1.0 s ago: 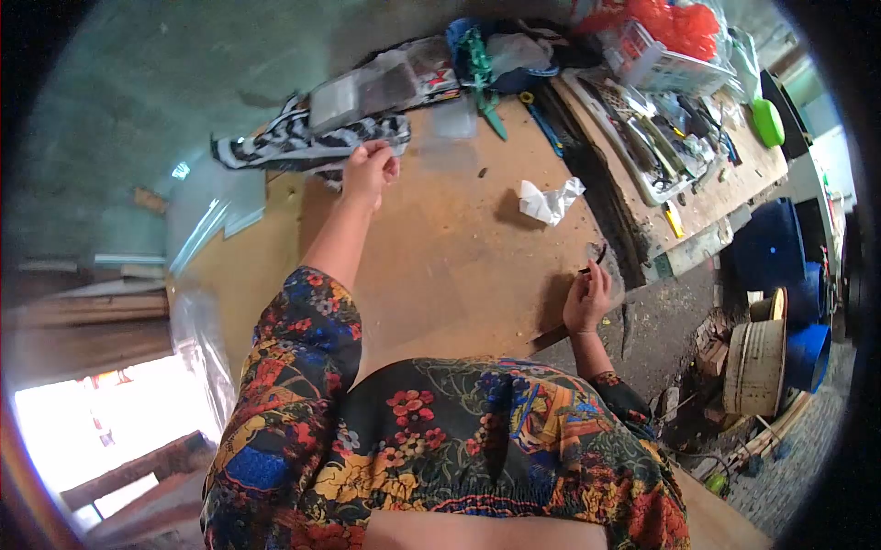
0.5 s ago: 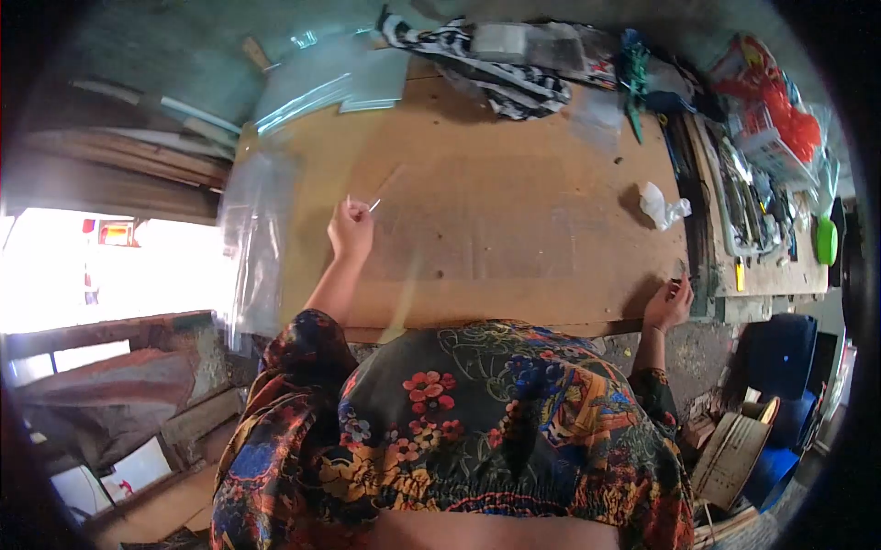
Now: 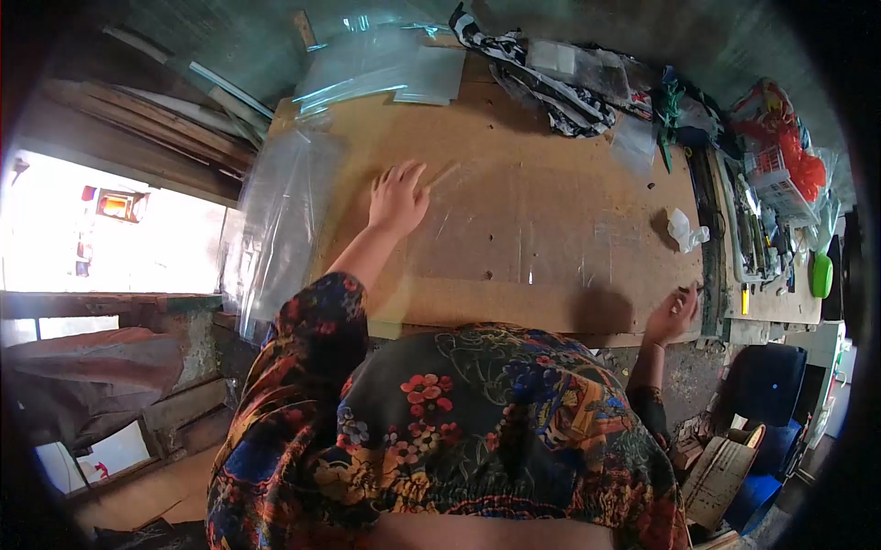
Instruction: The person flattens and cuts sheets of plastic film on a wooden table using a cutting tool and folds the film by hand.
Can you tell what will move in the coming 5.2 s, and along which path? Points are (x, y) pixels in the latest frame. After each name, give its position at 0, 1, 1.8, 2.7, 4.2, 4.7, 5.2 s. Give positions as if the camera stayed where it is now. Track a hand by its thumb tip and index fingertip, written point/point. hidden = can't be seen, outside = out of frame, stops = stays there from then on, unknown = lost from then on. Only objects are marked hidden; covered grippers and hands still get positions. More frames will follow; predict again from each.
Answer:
small dark curved cutting tool: (692, 290) (559, 218) (560, 217) (560, 216) (436, 198) (652, 306) (723, 344)
narrow clear plastic strip: (438, 177) (519, 188) (519, 188) (519, 188) (519, 188) (519, 188) hidden
left hand: (424, 190)/(423, 163) (418, 207)/(428, 188) (394, 225)/(402, 203) (400, 225)/(406, 202) (399, 225)/(405, 201) (403, 226)/(406, 198) (447, 263)/(454, 225)
right hand: (675, 293)/(691, 282) (543, 245)/(552, 221) (543, 243)/(551, 220) (542, 243)/(551, 221) (444, 213)/(443, 202) (641, 320)/(650, 310) (724, 348)/(732, 340)

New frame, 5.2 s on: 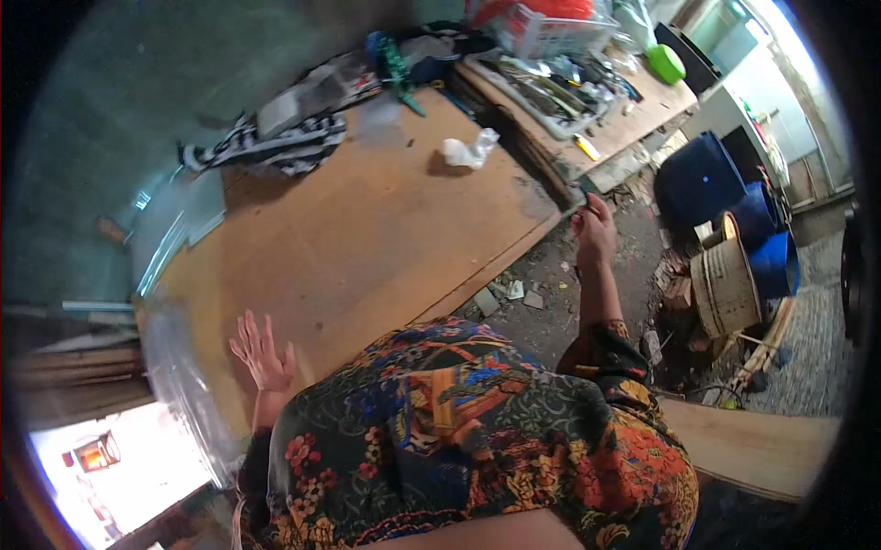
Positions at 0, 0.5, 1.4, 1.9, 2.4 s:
small dark curved cutting tool: (580, 205) (560, 192) (531, 176) (536, 178) (526, 168)
left hand: (284, 342)/(262, 314) (345, 323)/(317, 292) unknown
right hand: (583, 208)/(587, 194) (546, 166)/(544, 168) (537, 170)/(540, 168) (542, 171)/(542, 171) (529, 173)/(531, 176)

